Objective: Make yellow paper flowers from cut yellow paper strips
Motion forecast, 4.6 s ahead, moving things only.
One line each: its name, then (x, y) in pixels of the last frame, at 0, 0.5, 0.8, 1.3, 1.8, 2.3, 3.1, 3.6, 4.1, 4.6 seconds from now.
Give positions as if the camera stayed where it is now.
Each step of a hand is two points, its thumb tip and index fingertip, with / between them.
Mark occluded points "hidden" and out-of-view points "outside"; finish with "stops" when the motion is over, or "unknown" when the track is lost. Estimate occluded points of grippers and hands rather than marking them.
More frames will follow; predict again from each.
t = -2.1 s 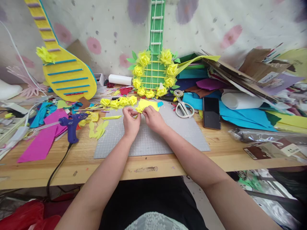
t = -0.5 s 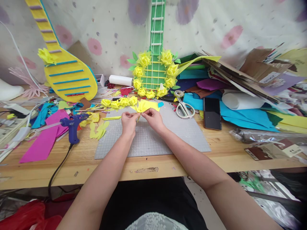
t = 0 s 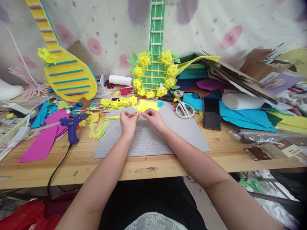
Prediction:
yellow paper flower with stem: (140, 109) (139, 110) (140, 112) (140, 111) (139, 111) (129, 107) (144, 110) (146, 112) stops
thin wooden stick: hidden hidden hidden hidden hidden (146, 120) (149, 111) (150, 113) stops
left hand: (139, 112)/(128, 113) (140, 114)/(132, 110) (139, 114)/(131, 110) (140, 114)/(134, 110) (138, 114)/(132, 111) (129, 111)/(123, 109) (139, 114)/(137, 108) (142, 115)/(144, 111) (143, 115)/(145, 113) (139, 113)/(142, 112)
right hand: (141, 113)/(144, 116) (142, 115)/(142, 114) (141, 118)/(143, 119) (143, 117)/(143, 119) (140, 117)/(143, 118) (146, 115)/(146, 116) (149, 114)/(150, 115) (150, 115)/(149, 115) (149, 115)/(147, 116) (152, 117)/(149, 116)

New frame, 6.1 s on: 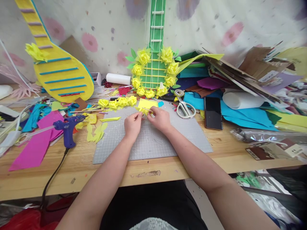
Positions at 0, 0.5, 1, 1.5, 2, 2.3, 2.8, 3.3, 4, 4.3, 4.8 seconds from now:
thin wooden stick: (148, 111) (152, 107) (153, 106) (152, 107) (152, 107) (152, 107) (152, 106) (145, 107) (143, 112) stops
left hand: (142, 113)/(145, 115) (144, 117)/(147, 113) (145, 116)/(150, 112) (145, 116)/(151, 113) (145, 118)/(150, 113) (145, 118)/(150, 113) (144, 118)/(150, 113) (140, 114)/(143, 110) stops
right hand: (149, 114)/(150, 113) (150, 112)/(152, 114) (151, 113)/(153, 114) (150, 114)/(152, 115) (151, 114)/(152, 115) (150, 115)/(152, 115) (150, 114)/(152, 115) (147, 113)/(146, 109) (143, 115)/(143, 113) stops

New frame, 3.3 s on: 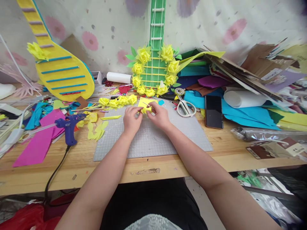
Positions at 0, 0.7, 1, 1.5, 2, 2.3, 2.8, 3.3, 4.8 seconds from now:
yellow paper flower with stem: (145, 110) (143, 111) (143, 111) (143, 111) (143, 111) (143, 112) (145, 117) (146, 118) (145, 106)
thin wooden stick: (145, 105) (143, 111) (143, 111) (143, 111) (143, 110) (144, 110) (145, 113) (148, 109) (155, 104)
left hand: (140, 112)/(143, 108) (139, 112)/(142, 108) (139, 112)/(142, 108) (139, 113)/(142, 108) (140, 113)/(143, 109) (140, 114)/(144, 111) (141, 116)/(144, 116) (142, 112)/(143, 116) (140, 109)/(139, 106)
right hand: (147, 112)/(146, 108) (144, 114)/(143, 112) (144, 114)/(144, 112) (144, 113)/(144, 112) (145, 112)/(144, 111) (147, 111)/(146, 111) (150, 116)/(148, 116) (146, 116)/(148, 117) (151, 106)/(152, 108)

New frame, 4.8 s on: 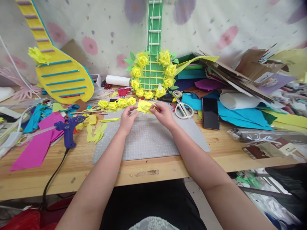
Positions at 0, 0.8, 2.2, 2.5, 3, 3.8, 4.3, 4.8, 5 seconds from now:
thin wooden stick: (153, 107) (140, 120) hidden hidden (143, 121) (149, 121) (152, 122) (150, 122) (148, 121)
left hand: (139, 111)/(138, 109) (142, 115)/(142, 116) (144, 115)/(142, 109) (143, 114)/(141, 109) (145, 115)/(143, 112) (145, 115)/(144, 112) (144, 117)/(142, 110) (144, 114)/(143, 112) (145, 115)/(141, 113)
right hand: (150, 109)/(150, 111) (143, 117)/(144, 118) (146, 111)/(152, 113) (146, 112)/(153, 116) (144, 115)/(142, 108) (144, 116)/(145, 109) (145, 117)/(146, 110) (144, 118)/(145, 110) (144, 119)/(144, 110)

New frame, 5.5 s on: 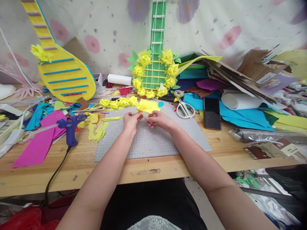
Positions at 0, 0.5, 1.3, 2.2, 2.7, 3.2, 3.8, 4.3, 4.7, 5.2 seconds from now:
left hand: (142, 112)/(132, 113) (143, 109)/(132, 113) (143, 108)/(140, 109) (140, 107)/(138, 110) (140, 108)/(138, 111) (140, 112)/(138, 111) (137, 116)/(138, 109) (136, 114)/(140, 110) (137, 114)/(140, 110) (138, 112)/(138, 112)
right hand: (144, 119)/(149, 116) (145, 117)/(150, 116) (145, 115)/(150, 116) stops

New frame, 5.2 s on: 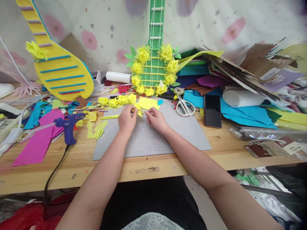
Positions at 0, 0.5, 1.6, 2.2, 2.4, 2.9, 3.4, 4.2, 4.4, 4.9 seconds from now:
yellow paper flower with stem: (139, 111) (138, 109) (136, 109) (137, 108) (136, 108) (127, 105) (142, 111) (145, 109) stops
thin wooden stick: (144, 112) (144, 113) (139, 114) (140, 114) (140, 115) (146, 108) (149, 111) (151, 110) (151, 110) (147, 112)
left hand: (137, 110)/(137, 110) (136, 109)/(135, 109) (136, 111)/(134, 110) (136, 110)/(135, 110) (135, 110)/(134, 110) (127, 108)/(126, 106) (142, 112)/(141, 110) (143, 113)/(144, 111) (140, 111)/(140, 110) (143, 113)/(142, 110)
right hand: (145, 112)/(147, 115) (143, 114)/(146, 116) (140, 119)/(140, 119) (142, 117)/(142, 119) (141, 119)/(143, 119) (147, 114)/(147, 115) (146, 115)/(147, 115) (148, 113)/(150, 115) (149, 113)/(150, 114) (148, 113)/(145, 109)

